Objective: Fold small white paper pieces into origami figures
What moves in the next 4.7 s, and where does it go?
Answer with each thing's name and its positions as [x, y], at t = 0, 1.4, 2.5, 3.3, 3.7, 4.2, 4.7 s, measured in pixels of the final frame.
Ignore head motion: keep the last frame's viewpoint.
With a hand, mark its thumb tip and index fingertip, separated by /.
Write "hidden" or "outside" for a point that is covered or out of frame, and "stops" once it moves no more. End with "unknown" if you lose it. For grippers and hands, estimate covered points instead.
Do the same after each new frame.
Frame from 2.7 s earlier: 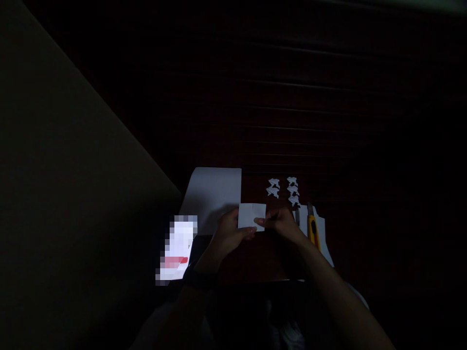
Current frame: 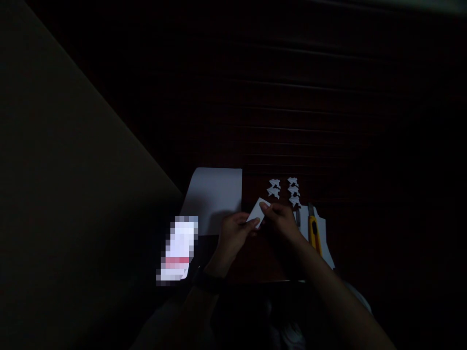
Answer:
small folded white paper: [258, 213] [270, 218] [266, 221] stops
left hand: [260, 219]/[258, 219] [271, 222]/[273, 226] [264, 215]/[264, 221] [260, 213]/[261, 218] [256, 210]/[257, 218] [261, 214]/[261, 222] [258, 210]/[257, 218]
right hand: [265, 207]/[264, 218] [268, 214]/[275, 200] [268, 216]/[268, 213] [267, 213]/[266, 217] [267, 214]/[266, 216] [265, 214]/[266, 220] [266, 211]/[266, 217]

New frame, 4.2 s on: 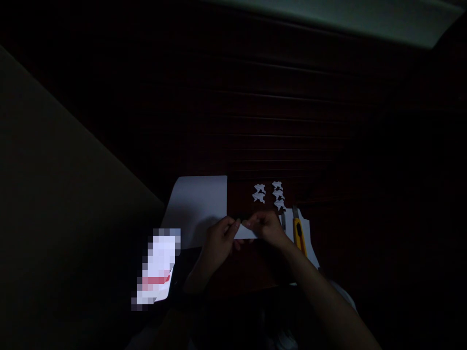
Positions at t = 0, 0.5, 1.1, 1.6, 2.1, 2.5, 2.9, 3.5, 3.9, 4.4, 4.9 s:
small folded white paper: [245, 230] [244, 228] [241, 223] [238, 225] [237, 221] [240, 217] [241, 220] [239, 221] [238, 221] [242, 217] [240, 221]
left hand: [241, 223]/[241, 231] [237, 220]/[237, 228] [233, 216]/[233, 223] [235, 218]/[233, 226] [230, 217]/[234, 217] [239, 224]/[238, 212] [237, 223]/[237, 216] [231, 218]/[233, 222] [229, 217]/[233, 222] [230, 214]/[235, 215] [233, 222]/[232, 212]
right hand: [245, 223]/[247, 228] [245, 220]/[246, 226] [247, 214]/[246, 221] [245, 218]/[243, 220] [244, 224]/[242, 213] [252, 209]/[247, 216] [251, 209]/[248, 221] [244, 225]/[243, 217] [247, 221]/[246, 204] [250, 214]/[248, 205] [246, 225]/[246, 207]

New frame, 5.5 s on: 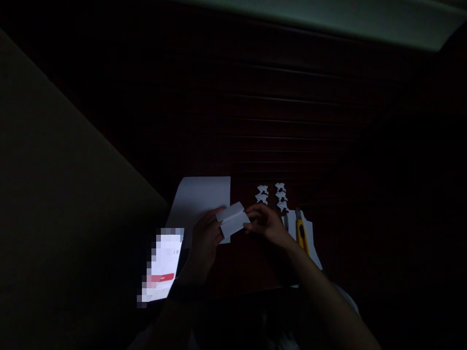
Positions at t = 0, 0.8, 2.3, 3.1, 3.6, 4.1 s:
small folded white paper: [233, 220] [234, 222] [242, 225] stops
left hand: [225, 219]/[224, 209] [221, 216]/[221, 208] [242, 226]/[242, 221] [229, 216]/[234, 208] [235, 219]/[231, 206] [234, 216]/[232, 205]
right hand: [248, 227]/[249, 213] [253, 229]/[245, 230] [252, 219]/[246, 210] [254, 219]/[248, 214] unknown

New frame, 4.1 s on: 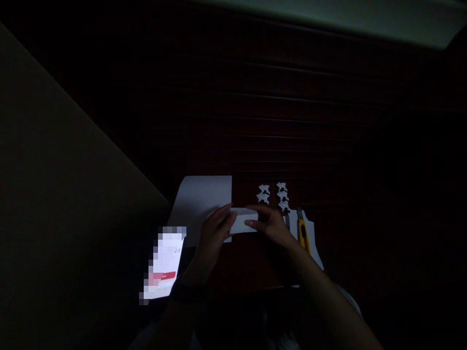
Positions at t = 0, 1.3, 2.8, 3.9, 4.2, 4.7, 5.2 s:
small folded white paper: [244, 221] [244, 229] [249, 230] [255, 242] [244, 230] [241, 225] [251, 233]
left hand: [236, 215]/[234, 204] [240, 222]/[240, 220] [233, 221]/[234, 224] [230, 229]/[235, 221] [230, 219]/[232, 221] [227, 217]/[228, 215] [232, 224]/[233, 220]
right hand: [250, 222]/[248, 208] [256, 211]/[253, 219] [253, 227]/[252, 228] [260, 233]/[252, 228] [251, 224]/[243, 220] [249, 223]/[244, 214] [255, 230]/[247, 221]

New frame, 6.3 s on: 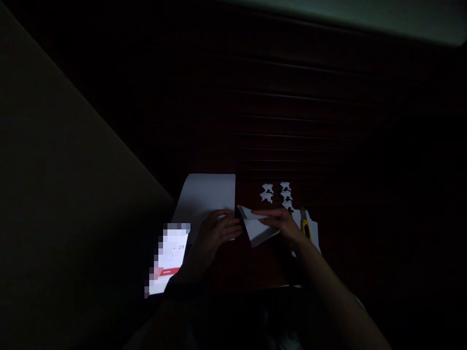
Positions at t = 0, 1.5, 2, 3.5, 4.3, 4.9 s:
small folded white paper: [256, 227] [246, 235] [245, 231] [243, 230] [243, 240] [242, 234]
left hand: [231, 215]/[234, 215] [246, 226]/[247, 221] [243, 225]/[242, 216] [240, 226]/[242, 217] [242, 230]/[240, 231] [239, 223]/[237, 223]
right hand: [263, 221]/[255, 213] [255, 220]/[254, 214] [248, 232]/[246, 222] [248, 227]/[247, 219] [247, 238]/[245, 230] [252, 237]/[248, 226]

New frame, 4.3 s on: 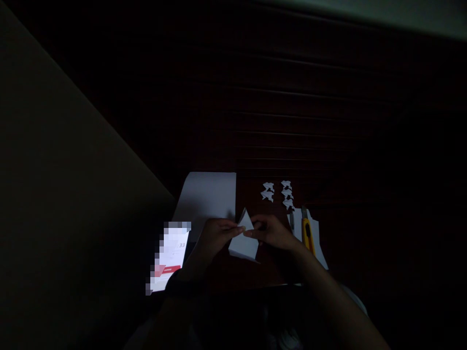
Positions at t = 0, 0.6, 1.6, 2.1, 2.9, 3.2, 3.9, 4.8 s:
small folded white paper: [244, 238] [243, 232] [247, 229] [250, 228] [254, 243] [253, 240] [247, 238] [248, 242]
left hand: [243, 228]/[241, 229] [240, 221]/[238, 221] [244, 225]/[244, 227] [243, 222]/[242, 229] [252, 239]/[251, 243] [252, 235]/[252, 236] [247, 225]/[249, 219] [248, 227]/[251, 221]
right hand: [248, 236]/[246, 228] [253, 235]/[249, 224] [254, 229]/[248, 219] [255, 225]/[249, 218] [252, 226]/[249, 225] [252, 220]/[251, 223] [255, 214]/[254, 219] [257, 214]/[258, 219]

